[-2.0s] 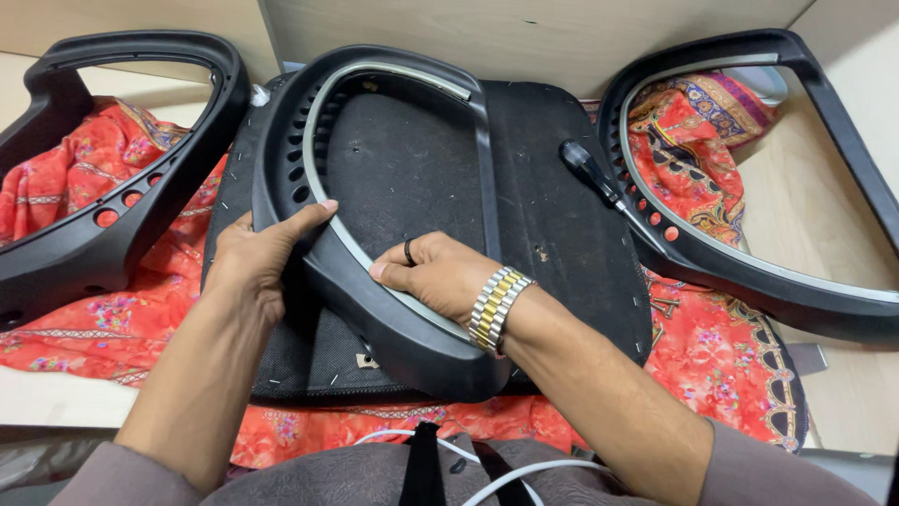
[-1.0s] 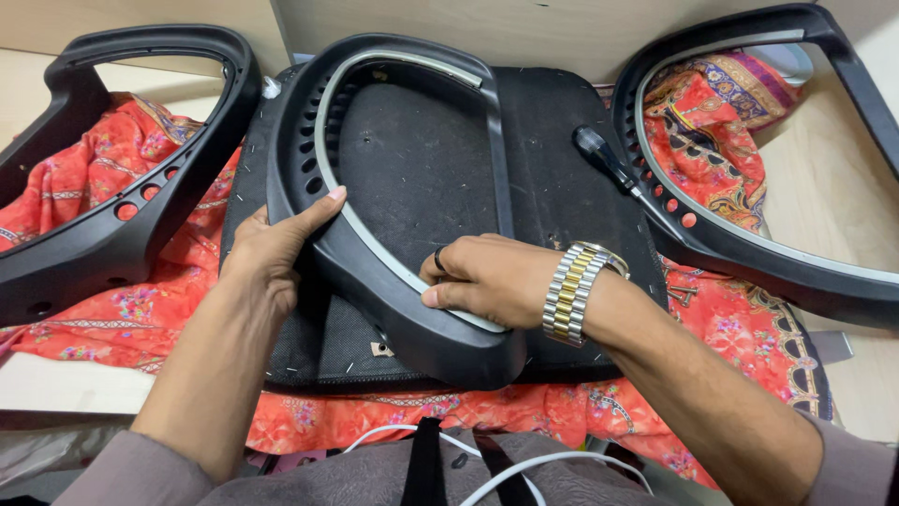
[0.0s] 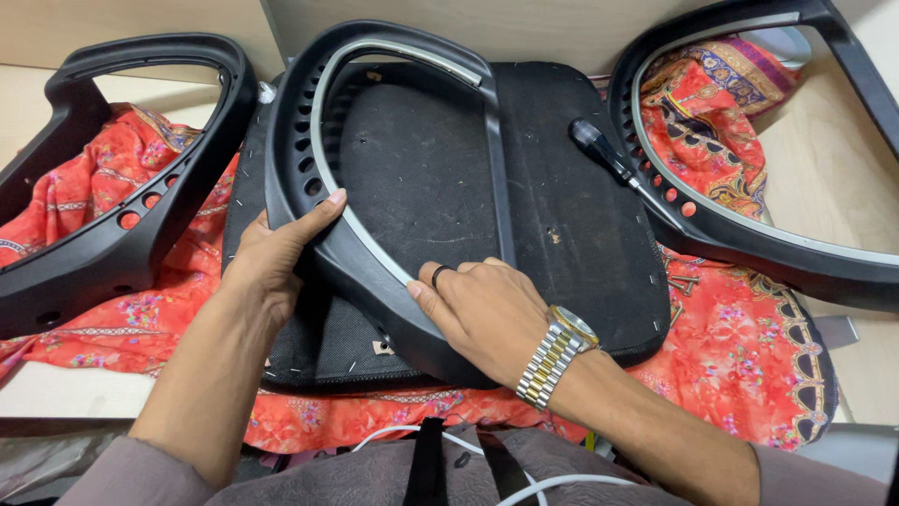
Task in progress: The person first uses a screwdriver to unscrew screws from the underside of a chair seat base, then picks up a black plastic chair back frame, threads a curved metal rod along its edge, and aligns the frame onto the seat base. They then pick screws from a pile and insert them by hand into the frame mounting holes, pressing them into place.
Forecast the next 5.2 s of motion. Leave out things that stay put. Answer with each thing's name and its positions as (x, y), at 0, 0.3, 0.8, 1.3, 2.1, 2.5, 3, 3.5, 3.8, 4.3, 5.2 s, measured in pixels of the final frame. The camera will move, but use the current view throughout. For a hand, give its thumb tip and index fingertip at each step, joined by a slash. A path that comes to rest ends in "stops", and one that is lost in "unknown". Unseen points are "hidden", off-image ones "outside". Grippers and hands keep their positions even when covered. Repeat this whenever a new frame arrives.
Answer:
black plastic armrest frame: (391, 205) (393, 205) (395, 198) (400, 213) (403, 216) (400, 215) (399, 220) (399, 217) (399, 214) (405, 216) (407, 212)
left hand: (340, 198)/(326, 197) (342, 199)/(326, 201) (345, 197)/(324, 202) (340, 195)/(317, 211) (341, 199)/(330, 212) (337, 190)/(324, 211) (334, 188)/(315, 222) (334, 187)/(309, 221) (334, 183)/(304, 222) (338, 174)/(278, 107) (332, 162)/(322, 107)
right hand: (415, 289)/(435, 297) (415, 290)/(439, 303) (420, 290)/(440, 302) (430, 309)/(432, 283) (469, 348)/(465, 322) (432, 289)/(433, 273) (443, 141)/(459, 68) (449, 119)/(454, 80) (470, 73)/(458, 57) (472, 76)/(454, 65) (457, 81)/(420, 47)

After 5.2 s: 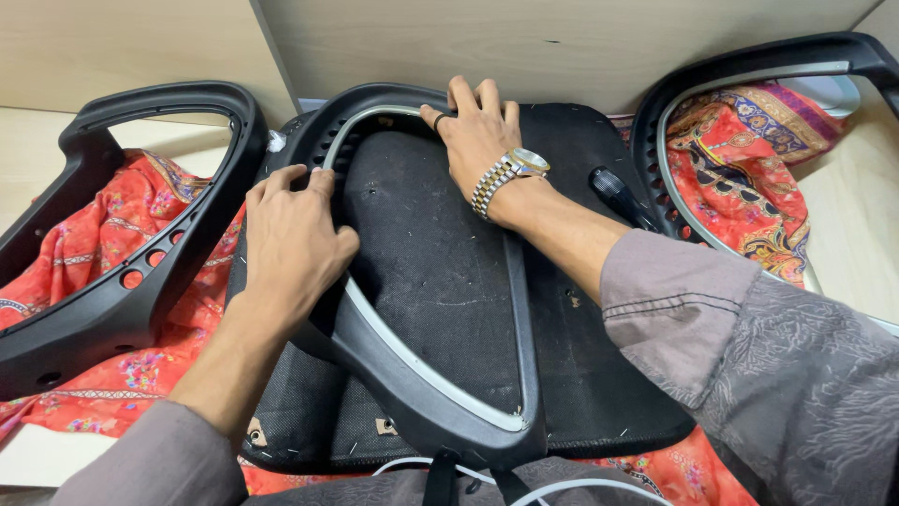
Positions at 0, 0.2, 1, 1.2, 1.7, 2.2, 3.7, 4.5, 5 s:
black plastic armrest frame: (410, 274) (410, 272) (401, 266) (401, 267) (403, 266) (401, 267) (405, 286) (463, 245) (433, 233)
curved silver metal strip: (330, 225) (330, 223) (321, 220) (323, 221) (324, 220) (323, 222) (329, 247) (358, 255) hidden
left hand: (334, 228)/(326, 173) (337, 228)/(325, 167) (341, 237)/(311, 191) (340, 237)/(311, 192) (340, 235)/(311, 191) (339, 236)/(310, 191) (377, 293)/(315, 235) (431, 313)/(355, 252) (444, 285)/(460, 257)
right hand: (462, 143)/(425, 111) (457, 140)/(423, 111) (486, 156)/(463, 125) (487, 152)/(465, 124) (485, 152)/(474, 131) (483, 168)/(477, 130) (492, 260)/(485, 282) (526, 218)/(505, 234) (349, 218)/(387, 175)

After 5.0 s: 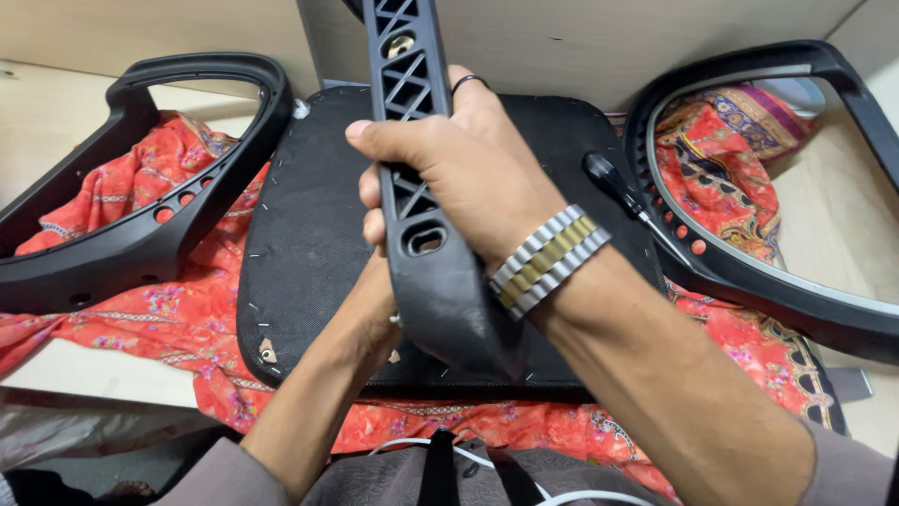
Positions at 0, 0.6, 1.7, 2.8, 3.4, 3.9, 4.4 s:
black plastic armrest frame: (428, 176) (409, 214) (421, 218) (427, 217) (424, 217) (421, 214) (419, 208)
black-handled screwdriver: (635, 207) (635, 207) (635, 207) (635, 207) (609, 194) (599, 219) (593, 222)
left hand: (437, 231)/(453, 215) (406, 292)/(431, 296) (348, 252)/(435, 300) (409, 261)/(441, 304) (417, 264)/(442, 304) (407, 263)/(431, 306) (379, 247)/(403, 295)
right hand: (360, 133)/(392, 110) (325, 249)/(354, 208) (407, 238)/(423, 227) (440, 227)/(447, 224) (603, 212)/(619, 184) (601, 237)/(608, 213) (589, 246)/(604, 209)

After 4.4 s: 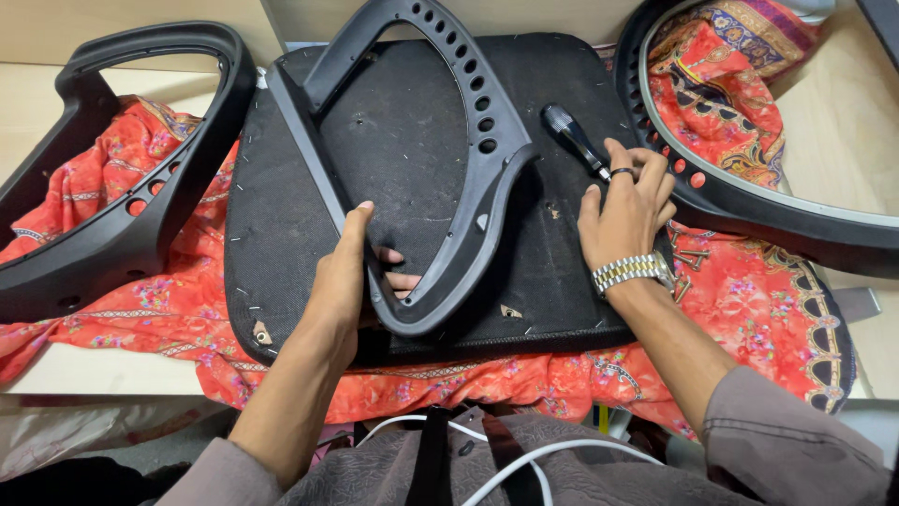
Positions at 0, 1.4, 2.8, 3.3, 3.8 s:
left hand: (365, 208)/(395, 257) (368, 208)/(396, 253) (358, 201)/(377, 244) stops
right hand: (592, 191)/(608, 149) (682, 245)/(686, 246) (745, 212)/(731, 233) (727, 116)/(716, 124) (673, 127)/(681, 107)

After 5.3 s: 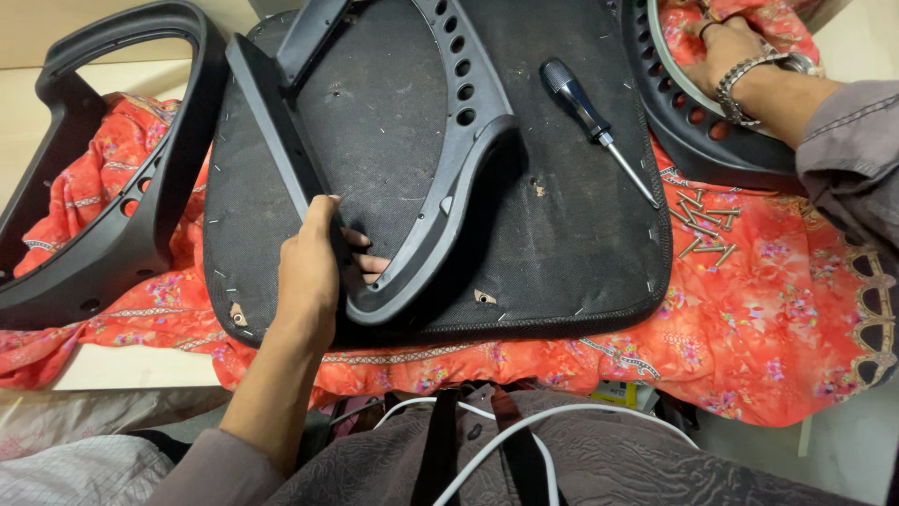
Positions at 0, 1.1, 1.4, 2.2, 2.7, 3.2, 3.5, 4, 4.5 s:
small screw: hidden hidden hidden (697, 54) (644, 49) (524, 140) (553, 148) (582, 162) (572, 170)
right hand: (674, 74)/(684, 39) (697, 77)/(683, 69) (691, 84)/(686, 80) (708, 57)/(708, 51) (654, 56)/(650, 44) (531, 144)/(528, 134) (561, 152)/(558, 147) (586, 164)/(583, 157) (578, 176)/(573, 163)

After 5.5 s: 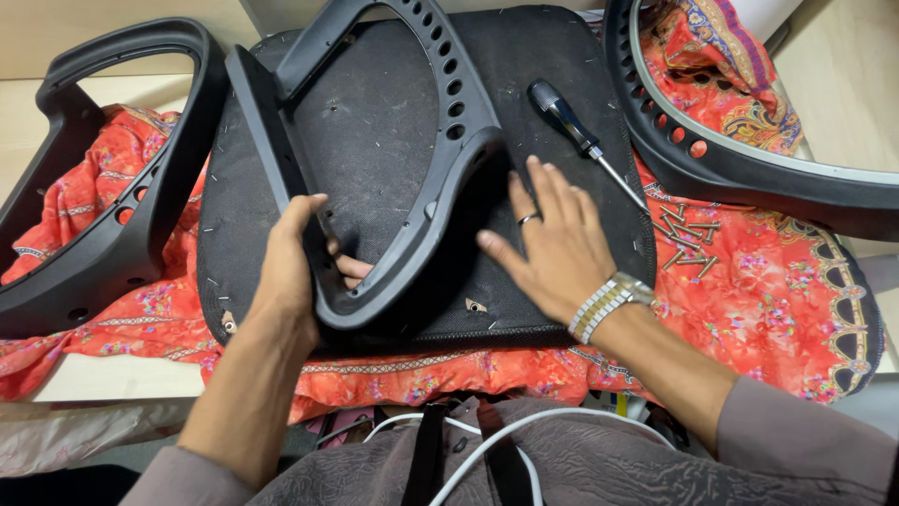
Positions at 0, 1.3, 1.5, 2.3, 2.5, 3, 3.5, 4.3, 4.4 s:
black plastic armrest frame: (368, 157) (370, 170) (371, 170) (370, 172) (369, 172) (364, 176) stops
left hand: (316, 193)/(332, 242) (323, 223)/(337, 253) (340, 250)/(342, 257) (341, 259)/(330, 255) (344, 256)/(321, 250) (347, 249)/(263, 198) (406, 235)/(381, 248) (407, 241)/(402, 244) (393, 249)/(405, 244)
right hand: (486, 239)/(516, 175) (511, 190)/(500, 186) (513, 200)/(498, 192) (505, 197)/(498, 188) (503, 195)/(499, 185) (505, 187)/(504, 176) (512, 187)/(506, 177) (515, 172)/(517, 177) (510, 174)/(511, 178)

